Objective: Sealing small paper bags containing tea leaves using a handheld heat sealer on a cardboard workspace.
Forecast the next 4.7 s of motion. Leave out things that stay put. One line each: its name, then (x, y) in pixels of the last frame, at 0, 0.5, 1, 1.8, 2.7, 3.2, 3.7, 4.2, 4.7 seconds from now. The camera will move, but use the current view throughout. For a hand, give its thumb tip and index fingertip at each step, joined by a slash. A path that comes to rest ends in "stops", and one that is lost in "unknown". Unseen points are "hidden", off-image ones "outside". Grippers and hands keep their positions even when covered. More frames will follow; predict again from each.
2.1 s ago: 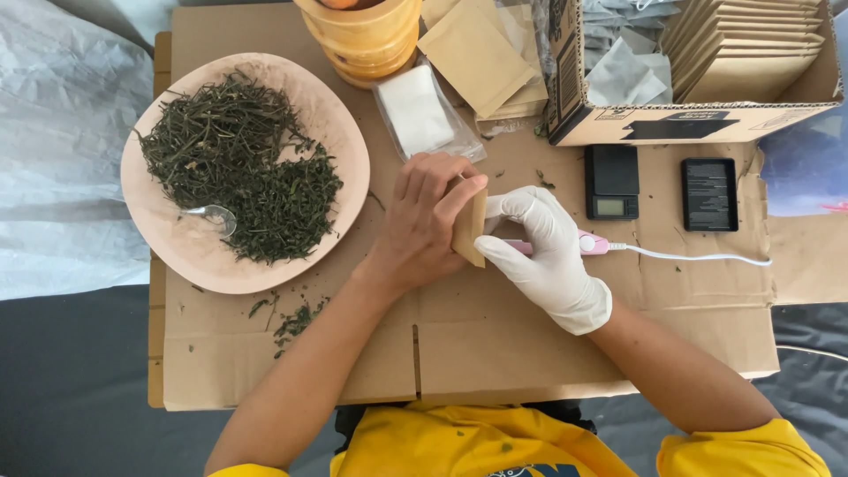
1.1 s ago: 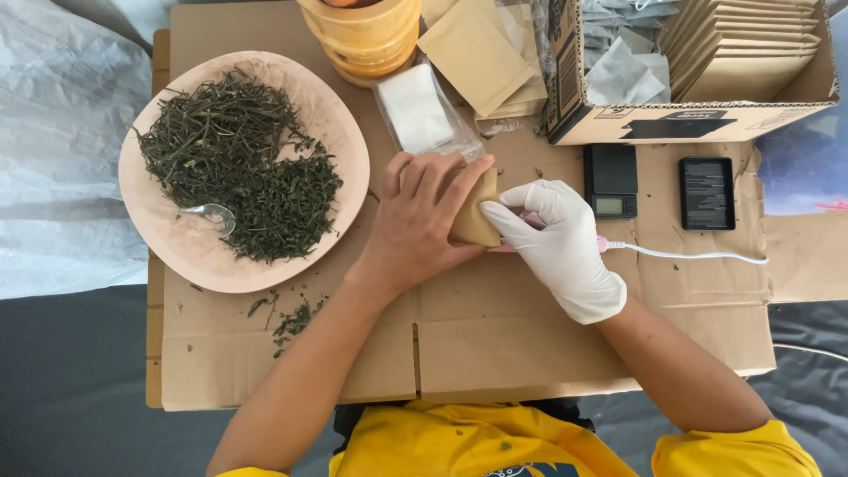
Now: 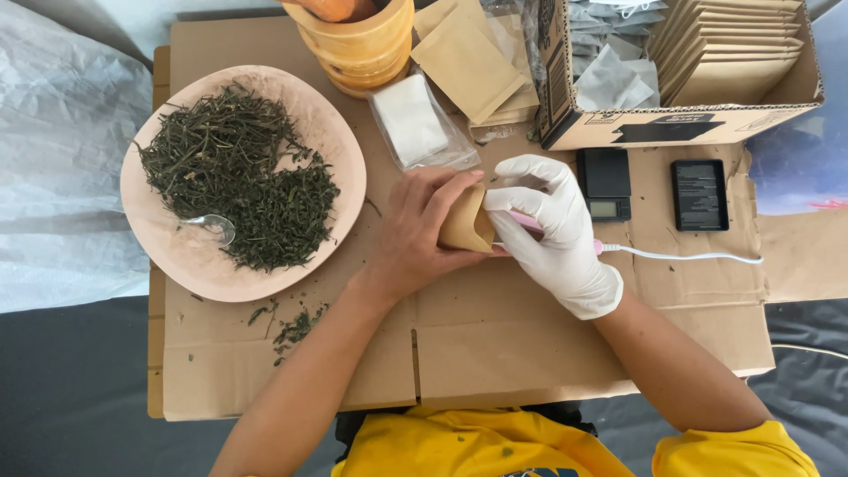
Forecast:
brown kraft paper pouch: (464, 223) (464, 237) (471, 257) (474, 248) (407, 190) (423, 195) (431, 196) (443, 197) (443, 194)
white filled tea bag: hidden (435, 176) (435, 176) (435, 176) (446, 206) (470, 198) (492, 178) (522, 173) (493, 188)
left hand: (505, 255)/(481, 170) (488, 270)/(485, 196) (490, 279)/(494, 227) (492, 272)/(494, 210) (442, 194)/(394, 142) (457, 203)/(410, 149) (467, 205)/(421, 148) (478, 210)/(433, 150) (476, 206)/(434, 147)
right hand: (488, 203)/(488, 193) (489, 218)/(467, 180) (484, 266)/(442, 186) (474, 240)/(460, 171) (453, 191)/(466, 182) (467, 211)/(472, 189) (502, 158)/(511, 171) (550, 165)/(568, 171) (510, 182)/(526, 181)

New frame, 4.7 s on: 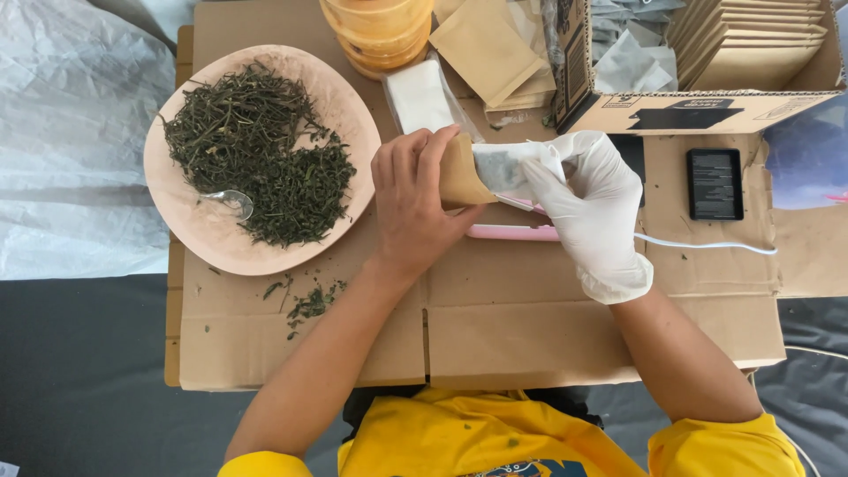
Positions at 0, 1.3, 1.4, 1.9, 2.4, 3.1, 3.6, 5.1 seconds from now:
brown kraft paper pouch: (460, 174) (467, 177) (468, 178) (471, 182) (472, 188) (470, 187) (466, 195) (469, 197)
white filled tea bag: (510, 167) (508, 170) (508, 169) (506, 184) hidden hidden hidden hidden
left hand: (492, 187)/(454, 125) (499, 192)/(468, 133) (499, 192)/(468, 133) (505, 201)/(474, 138) (508, 207)/(490, 147) (509, 201)/(482, 135) (499, 197)/(466, 135) (517, 234)/(463, 131)
right hand: (527, 162)/(544, 161) (509, 164)/(497, 166) (513, 159)/(494, 168) (545, 142)/(514, 113) (552, 154)/(507, 136) (537, 171)/(507, 148) (495, 185)/(489, 165) (471, 243)/(483, 208)

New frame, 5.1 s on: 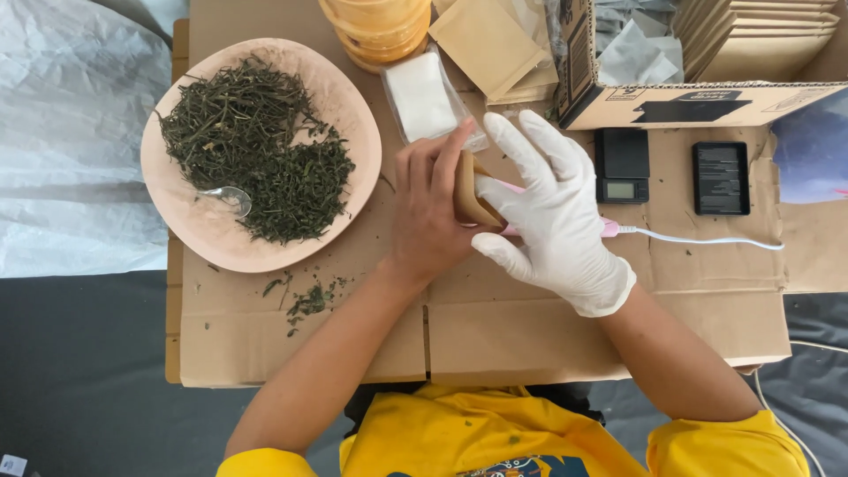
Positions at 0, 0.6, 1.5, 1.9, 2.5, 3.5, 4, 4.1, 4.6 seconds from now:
brown kraft paper pouch: (470, 193) (430, 174) (479, 188) (473, 192) (472, 191) (475, 204) stops
left hand: (520, 231)/(465, 125) (475, 190)/(423, 118) (462, 173)/(463, 162) (463, 172)/(460, 160) (474, 174)/(469, 160) (486, 187)/(480, 183) (474, 183)/(469, 177) (469, 181)/(466, 177) (463, 179)/(466, 174)
right hand: (472, 240)/(485, 204) (466, 218)/(491, 174) (495, 182)/(506, 160) (491, 183)/(494, 169) (502, 166)/(500, 154) (493, 180)/(495, 177) (496, 177)/(499, 168) (496, 177)/(499, 165) (502, 181)/(505, 172)

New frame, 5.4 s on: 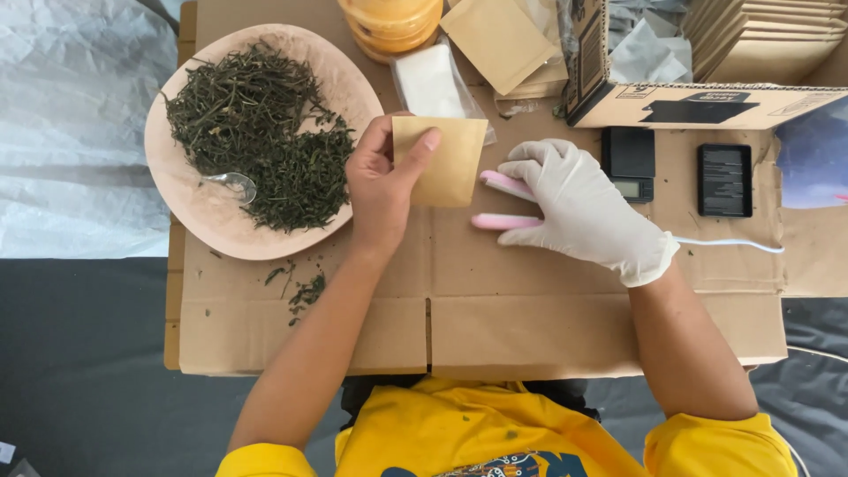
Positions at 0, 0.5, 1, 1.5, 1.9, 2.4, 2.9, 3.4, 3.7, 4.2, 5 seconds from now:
brown kraft paper pouch: (440, 162) (471, 186) (492, 210) (490, 195) (494, 217) (496, 222) (493, 223) (487, 215) (486, 219) (426, 179) (478, 226)
pink handheld heat sealer: (530, 208) (573, 135) (542, 179) (553, 175) (547, 182) (544, 188) (538, 187) (541, 181) (539, 186) (586, 150) (546, 183)
left hand: (436, 135)/(425, 123) (450, 147)/(452, 139) (490, 165)/(492, 160) (473, 156)/(476, 146) (491, 174)/(488, 159) (492, 176)/(494, 167) (489, 177)/(487, 174) (472, 170)/(472, 167) (496, 186)/(495, 175) (410, 132)/(410, 133) (485, 174)/(484, 167)
right hand: (508, 237)/(511, 170) (536, 165)/(543, 115) (506, 198)/(514, 164) (518, 198)/(528, 157) (501, 210)/(512, 163) (506, 210)/(515, 176) (506, 208)/(513, 176) (524, 206)/(524, 177) (516, 213)/(520, 182) (567, 152)/(564, 154) (508, 207)/(520, 170)

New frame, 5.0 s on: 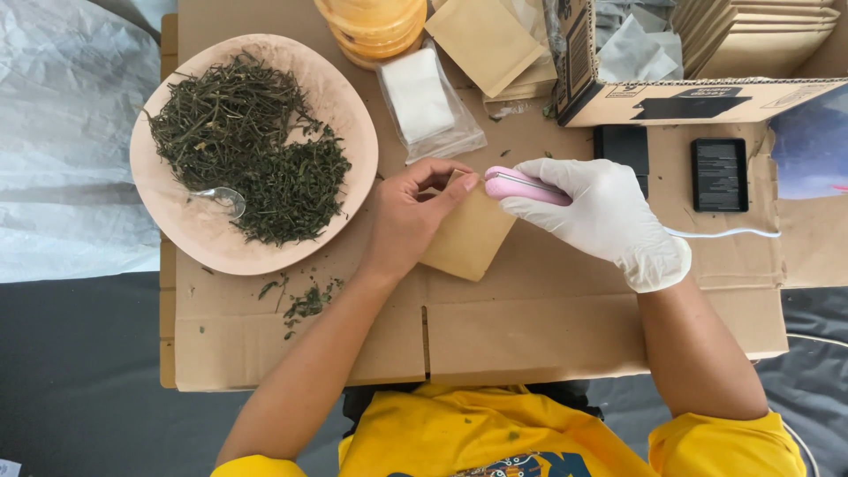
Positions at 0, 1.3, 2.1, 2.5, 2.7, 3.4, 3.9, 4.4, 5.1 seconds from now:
brown kraft paper pouch: (469, 232) (466, 223) (446, 206) (409, 190) (442, 214) (459, 214) (480, 139) (462, 123) (444, 150)
pink handheld heat sealer: (534, 189) (526, 193) (535, 179) (571, 159) (556, 176) (539, 194) (564, 144) (533, 179) (533, 184)
left hand: (474, 180)/(472, 171) (472, 176)/(467, 179) (440, 160)/(436, 163) (380, 135)/(381, 148) (436, 162)/(428, 172) (451, 173)/(457, 167) (525, 197)/(520, 176) (468, 176)/(472, 179) (490, 195)/(492, 181)
right hand: (499, 212)/(510, 173) (495, 211)/(508, 175) (502, 200)/(516, 166) (544, 169)/(544, 141) (531, 200)/(527, 156) (503, 218)/(508, 184) (554, 152)/(546, 144) (513, 192)/(513, 172) (506, 196)/(507, 173)

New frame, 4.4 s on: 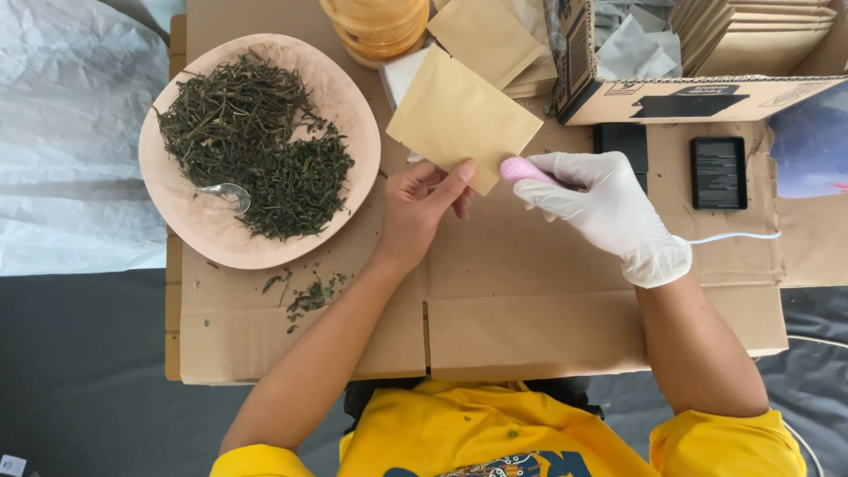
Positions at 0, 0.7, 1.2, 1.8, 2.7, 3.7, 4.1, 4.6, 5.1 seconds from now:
brown kraft paper pouch: (464, 121) (446, 147) (457, 144) (458, 143) (452, 140) (451, 144) (460, 141) (462, 135) (452, 134)
pink handheld heat sealer: (533, 175) (533, 180) (528, 188) (533, 168) (550, 160) (526, 193) (518, 189) (528, 174) (541, 152)
left hand: (469, 172)/(473, 176) (491, 191)/(493, 178) (494, 202)/(497, 190) (490, 207)/(493, 202) (487, 203)/(490, 199) (488, 202)/(486, 209) (488, 208)/(482, 220) (489, 204)/(490, 207) (485, 201)/(485, 205)
right hand: (514, 188)/(514, 169) (506, 192)/(507, 170) (501, 197)/(503, 175) (520, 176)/(521, 165) (530, 154)/(527, 154) (494, 210)/(498, 177) (496, 198)/(501, 174) (506, 186)/(515, 160) (527, 158)/(534, 141)

